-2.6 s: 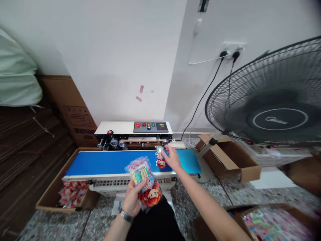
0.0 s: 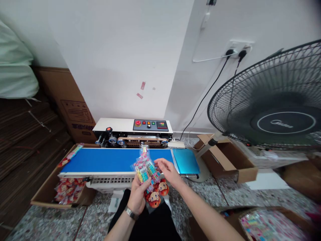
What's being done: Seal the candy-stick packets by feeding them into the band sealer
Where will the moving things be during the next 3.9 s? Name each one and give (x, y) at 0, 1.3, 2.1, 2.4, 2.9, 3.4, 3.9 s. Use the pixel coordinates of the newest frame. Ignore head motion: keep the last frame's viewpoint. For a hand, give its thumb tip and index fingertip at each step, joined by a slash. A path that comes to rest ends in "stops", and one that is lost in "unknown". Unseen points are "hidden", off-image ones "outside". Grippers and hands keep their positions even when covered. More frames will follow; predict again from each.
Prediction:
stack of candy-stick packets: (150, 182) (145, 187) (147, 182) (144, 184) (144, 177) (145, 184) (148, 188)
candy-stick packet: hidden (176, 158) (137, 156) (137, 156) (137, 156) hidden hidden
candy-stick packet: hidden hidden (161, 172) (155, 165) (145, 154) stops
candy-stick packet: hidden hidden hidden hidden (152, 179) (169, 154) (138, 157)
left hand: (150, 178)/(147, 169) (148, 178)/(147, 175) (147, 172)/(147, 167) (144, 174)/(145, 171) (146, 170)/(147, 166) (145, 174)/(146, 170) (150, 177)/(153, 172)
right hand: (157, 164)/(154, 165) (177, 151)/(177, 150) (161, 166)/(161, 164) unknown

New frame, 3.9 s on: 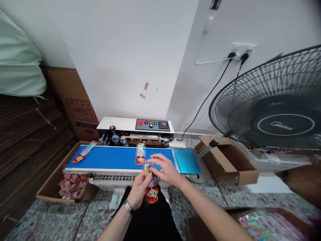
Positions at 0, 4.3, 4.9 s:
stack of candy-stick packets: hidden outside (193, 209)
right hand: (152, 168)/(146, 162) outside (196, 189)/(193, 178)

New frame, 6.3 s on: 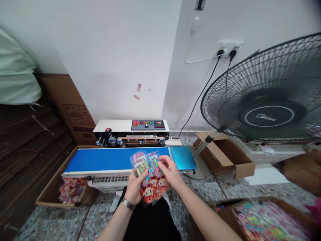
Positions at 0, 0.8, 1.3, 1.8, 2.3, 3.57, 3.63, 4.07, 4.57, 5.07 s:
candy-stick packet: (158, 172) (149, 150) (149, 150) (149, 150) hidden hidden hidden hidden hidden hidden
candy-stick packet: hidden hidden (172, 154) (147, 150) (147, 150) hidden hidden hidden hidden hidden
candy-stick packet: hidden hidden hidden hidden hidden hidden hidden (155, 169) (170, 153) (141, 149)
right hand: (160, 160)/(159, 158) (153, 158)/(152, 158) (176, 145)/(174, 147) (153, 160)/(152, 160) (162, 155)/(161, 157) (155, 157)/(154, 159) (154, 158)/(154, 159) (159, 156)/(156, 156) (172, 142)/(170, 142) (160, 157)/(158, 158)

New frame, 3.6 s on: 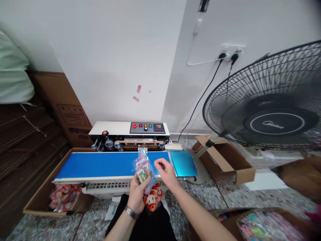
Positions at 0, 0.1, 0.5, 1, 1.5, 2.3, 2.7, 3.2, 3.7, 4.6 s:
stack of candy-stick packets: (148, 185) (149, 185) (147, 185) (147, 187) (147, 186) (149, 186) (148, 189) (149, 187) (152, 182) (166, 168)
candy-stick packet: hidden hidden (155, 177) (170, 158) (141, 155) (141, 155) hidden hidden hidden hidden
candy-stick packet: hidden hidden hidden hidden (158, 175) (148, 155) (148, 155) (148, 155) hidden hidden
candy-stick packet: hidden hidden hidden hidden hidden hidden (167, 167) (159, 158) (128, 160) (128, 160)
left hand: (150, 177)/(146, 170) (151, 178)/(146, 170) (150, 177)/(146, 168) (148, 179)/(145, 171) (150, 177)/(147, 169) (151, 177)/(148, 171) (152, 177)/(149, 173) (146, 174)/(147, 172) (146, 169)/(147, 169) (142, 168)/(143, 164)
right hand: (155, 164)/(154, 166) (154, 165)/(154, 165) (159, 163)/(156, 162) (173, 147)/(170, 147) (160, 164)/(158, 165) (155, 166)/(152, 166) (170, 157)/(168, 156) (162, 152)/(162, 148) (153, 182)/(151, 176) (166, 164)/(167, 160)

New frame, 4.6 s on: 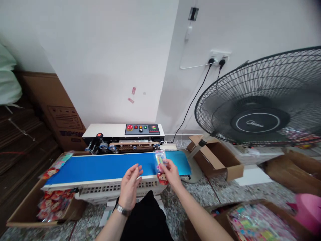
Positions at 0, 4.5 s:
left hand: (137, 169)/(138, 165) (177, 205)/(171, 197)
right hand: (161, 164)/(162, 160) (286, 232)/(297, 226)

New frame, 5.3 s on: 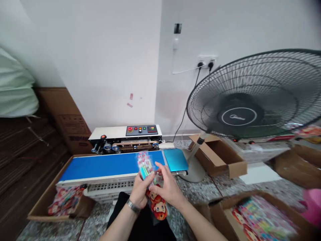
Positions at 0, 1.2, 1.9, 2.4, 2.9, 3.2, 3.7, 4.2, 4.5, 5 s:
stack of candy-stick packets: (152, 185) (133, 175) (132, 172) (128, 169) (131, 170) (128, 167) (131, 169) (132, 171) (130, 167) (130, 170)
candy-stick packet: hidden (143, 166) (147, 157) (116, 159) (116, 159) (116, 159) hidden hidden hidden hidden
candy-stick packet: hidden hidden hidden (163, 157) (144, 156) (144, 156) (144, 156) (144, 156) hidden hidden
candy-stick packet: hidden hidden hidden hidden hidden (155, 159) (152, 157) (122, 157) stops
candy-stick packet: hidden hidden hidden hidden hidden hidden hidden hidden (138, 173) (163, 155)
left hand: (153, 174)/(151, 168) (136, 171)/(131, 165) (133, 168)/(127, 163) (131, 166)/(128, 163) (133, 164)/(129, 162) (129, 163)/(130, 161) (133, 166)/(130, 163) (137, 169)/(133, 163) (135, 165)/(133, 162) (133, 167)/(133, 166)
right hand: (152, 186)/(156, 163) (146, 157)/(148, 155) (150, 152)/(150, 148) (163, 151)/(165, 150) (140, 167)/(140, 158) (154, 156)/(156, 154) (150, 155)/(151, 150) (139, 162)/(136, 160) (138, 168)/(138, 164) (163, 150)/(164, 148)

